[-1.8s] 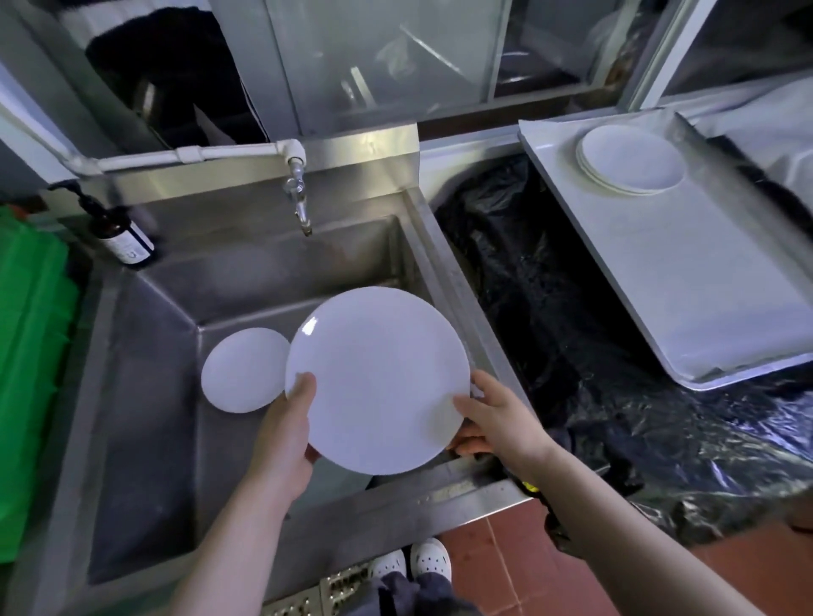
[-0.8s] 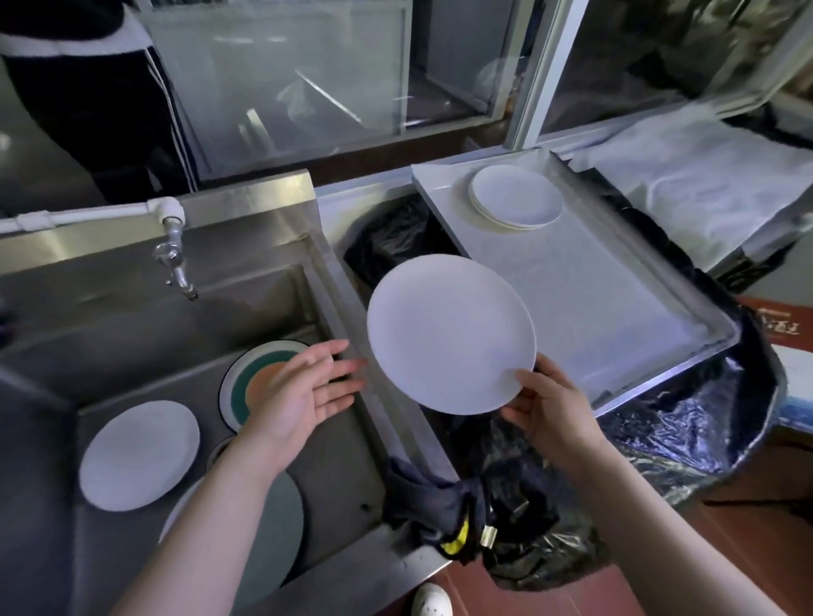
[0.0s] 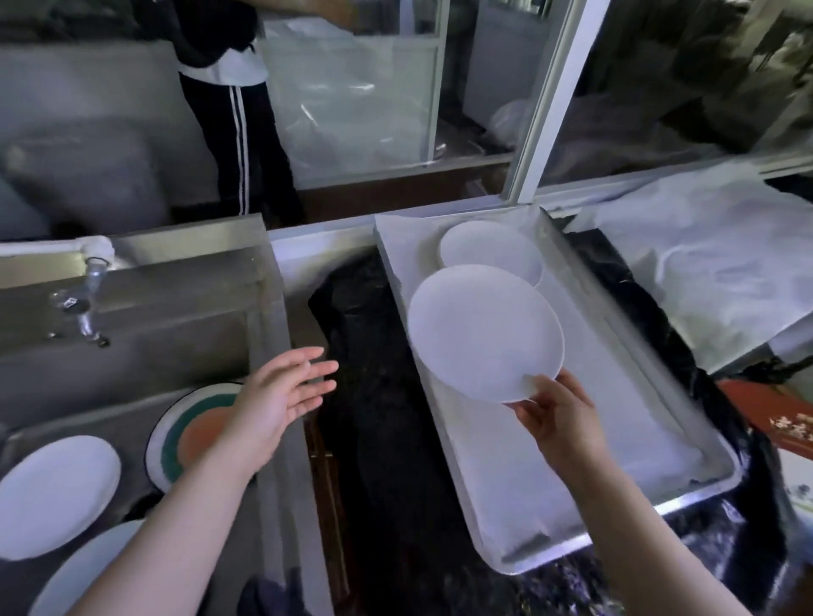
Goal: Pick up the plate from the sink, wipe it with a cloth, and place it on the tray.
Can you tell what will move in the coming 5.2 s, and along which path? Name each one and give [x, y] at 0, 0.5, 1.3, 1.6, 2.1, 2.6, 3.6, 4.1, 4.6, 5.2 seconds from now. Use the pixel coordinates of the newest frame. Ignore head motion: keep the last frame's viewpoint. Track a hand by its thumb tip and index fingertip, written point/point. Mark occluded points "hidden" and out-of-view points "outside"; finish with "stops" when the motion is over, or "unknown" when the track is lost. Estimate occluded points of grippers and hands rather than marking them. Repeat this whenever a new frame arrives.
white plate: [485, 333] [510, 261] [500, 253] stops
white plate: [53, 497] [53, 497] [53, 497] [53, 497] [53, 497] [53, 497] [53, 497] [52, 490] [62, 492] outside
left hand: [306, 363]/[323, 352] [394, 341]/[401, 315] [407, 350]/[408, 319] [400, 366]/[399, 330] [376, 398]/[378, 366] [178, 569]/[195, 517] outside outside outside outside
right hand: [528, 382]/[528, 364] [537, 294]/[537, 284] [531, 282]/[528, 284] [522, 286]/[516, 296] [467, 334]/[456, 329] [275, 506]/[268, 482] [56, 569]/[47, 567] [94, 503]/[110, 515] [108, 499]/[112, 504] [60, 528]/[56, 531]

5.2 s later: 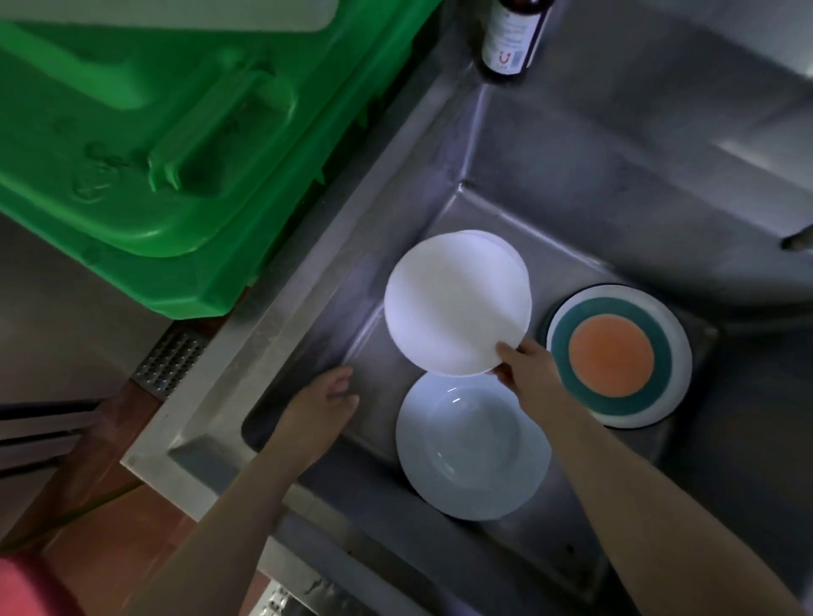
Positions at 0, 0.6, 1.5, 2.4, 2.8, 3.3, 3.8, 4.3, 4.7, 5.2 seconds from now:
white plate: [456, 305] [470, 457] outside outside outside hidden hidden hidden hidden hidden
left hand: [354, 397]/[350, 369] [412, 490]/[428, 448] outside outside outside unknown
right hand: [499, 351]/[495, 350] [536, 521]/[523, 510] outside outside outside unknown

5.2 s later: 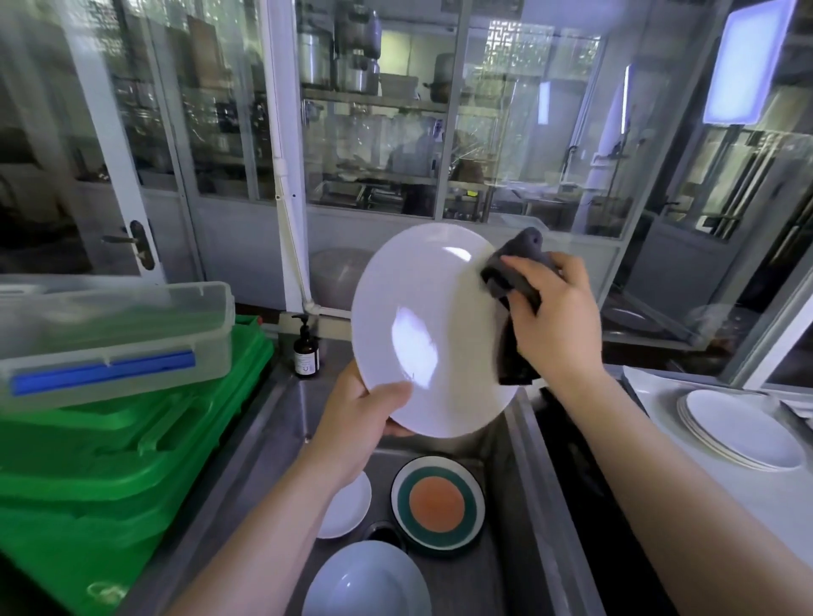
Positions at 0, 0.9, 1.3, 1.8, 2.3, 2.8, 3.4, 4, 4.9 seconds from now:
white plate: [438, 330] [455, 340] [422, 329] [428, 332] [413, 321] [406, 311] [392, 299] [445, 336] [406, 359]
dark gray cloth with yellow patch: [518, 282] [427, 275] [488, 289] [371, 337] [364, 364] [386, 372] [395, 393] [460, 350] [479, 417]
left hand: [409, 387]/[418, 353] [424, 398]/[445, 360] [398, 388]/[406, 354] [404, 394]/[419, 359] [396, 419]/[409, 369] [370, 349]/[391, 340] [373, 350]/[388, 345] [400, 389]/[405, 368] [340, 369]/[357, 356]
right hand: [514, 289]/[506, 253] [424, 299]/[414, 254] [481, 296]/[480, 260] [400, 362]/[369, 312] [401, 379]/[356, 346] [422, 383]/[381, 358] [424, 413]/[384, 372] [499, 288]/[477, 293] [484, 349]/[455, 345]

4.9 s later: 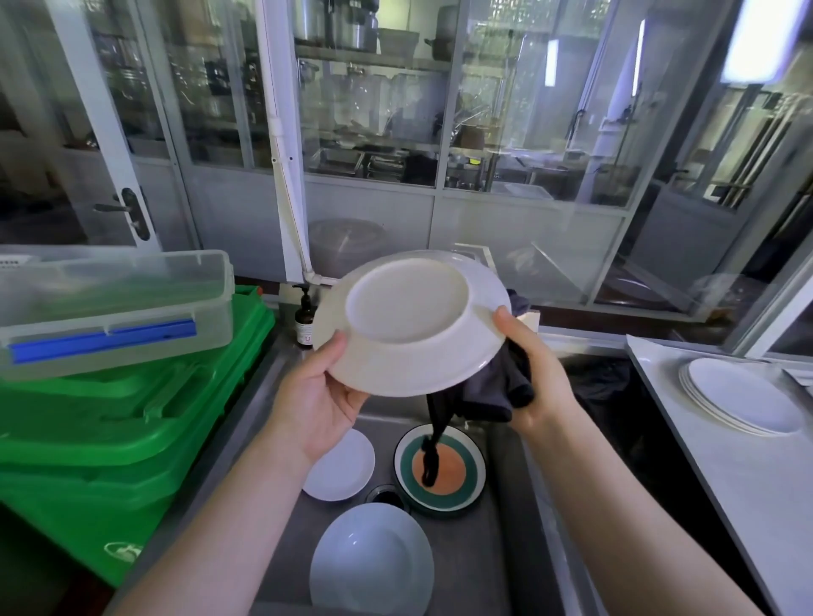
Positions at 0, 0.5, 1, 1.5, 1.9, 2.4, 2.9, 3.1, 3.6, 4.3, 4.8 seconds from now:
white plate: [412, 323] [382, 295] [404, 307] [403, 304] [413, 313] [404, 304] [324, 262] [346, 266] [412, 279] [389, 241] [390, 234]
dark gray cloth with yellow patch: [486, 381] [462, 311] [466, 303] [468, 287] [397, 315] [464, 241] [429, 357] [458, 364] [515, 377] [503, 279] [436, 302]
left hand: [344, 333]/[361, 321] [363, 318]/[362, 291] [382, 340]/[391, 324] [388, 343]/[390, 320] [395, 347]/[407, 328] [386, 342]/[388, 351] [303, 295]/[304, 267] [303, 299]/[300, 265] [272, 266]/[339, 279] [327, 240]/[336, 219] [361, 259]/[367, 245]
right hand: [493, 312]/[463, 308] [456, 331]/[464, 283] [473, 318]/[471, 275] [474, 300]/[465, 255] [418, 341]/[388, 298] [449, 199]/[437, 171] [428, 356]/[406, 325] [468, 310]/[450, 313] [497, 271]/[463, 278] [499, 265]/[493, 230] [431, 301]/[425, 255]

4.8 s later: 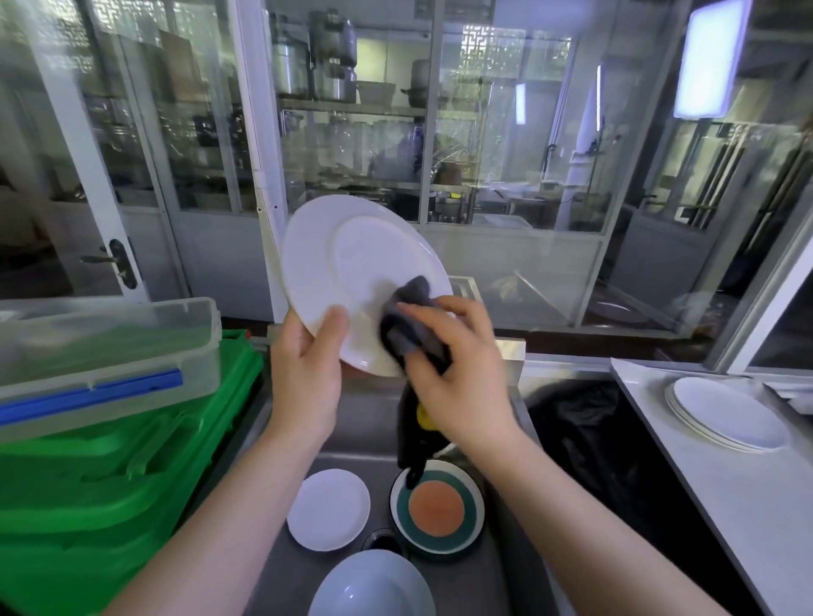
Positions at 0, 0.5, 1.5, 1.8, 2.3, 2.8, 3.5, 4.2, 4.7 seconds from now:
white plate: [367, 285] [418, 305] [372, 314] [387, 317] [433, 370] [416, 352] [466, 425] [522, 511] [570, 514]
dark gray cloth with yellow patch: [414, 345] [440, 354] [478, 386] [410, 373] [395, 329] [381, 381] [514, 456] outside outside
left hand: [341, 309]/[346, 295] [414, 356]/[415, 324] [354, 358]/[361, 330] [369, 371]/[385, 345] [409, 412]/[433, 386] [396, 443]/[416, 398] [416, 436]/[437, 427] [436, 520]/[447, 513] [498, 509]/[506, 514]
right hand: [410, 345]/[401, 302] [446, 298]/[438, 300] [490, 348]/[492, 332] [417, 394]/[403, 358] [405, 345]/[390, 314] [390, 406]/[367, 387] [533, 489]/[508, 454] outside/[566, 589] [607, 576]/[594, 543]

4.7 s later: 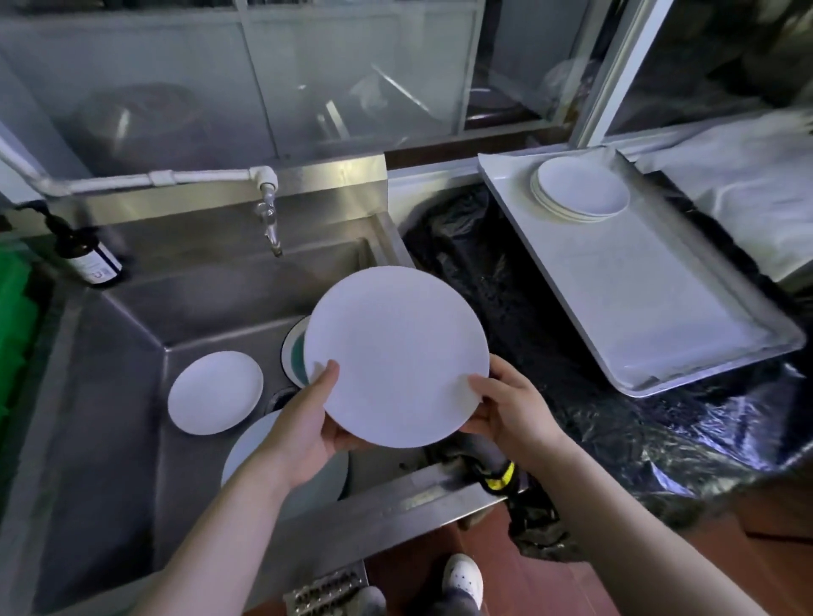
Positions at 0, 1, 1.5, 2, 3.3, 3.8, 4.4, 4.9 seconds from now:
white plate: [396, 356] [641, 171] [626, 167] [611, 170] [611, 183] hidden hidden hidden
left hand: [340, 363]/[359, 359] [545, 234]/[539, 218] [552, 246]/[546, 229] [548, 250]/[543, 230] [340, 429]/[342, 399] [162, 542]/[161, 510] [167, 517]/[172, 505] [164, 532]/[173, 520]
right hand: [464, 381]/[452, 355] [639, 216]/[637, 203] [622, 205]/[620, 197] [617, 201]/[627, 201] [435, 380]/[426, 381] [279, 457]/[271, 451] [262, 408]/[264, 415] [247, 400]/[262, 406]

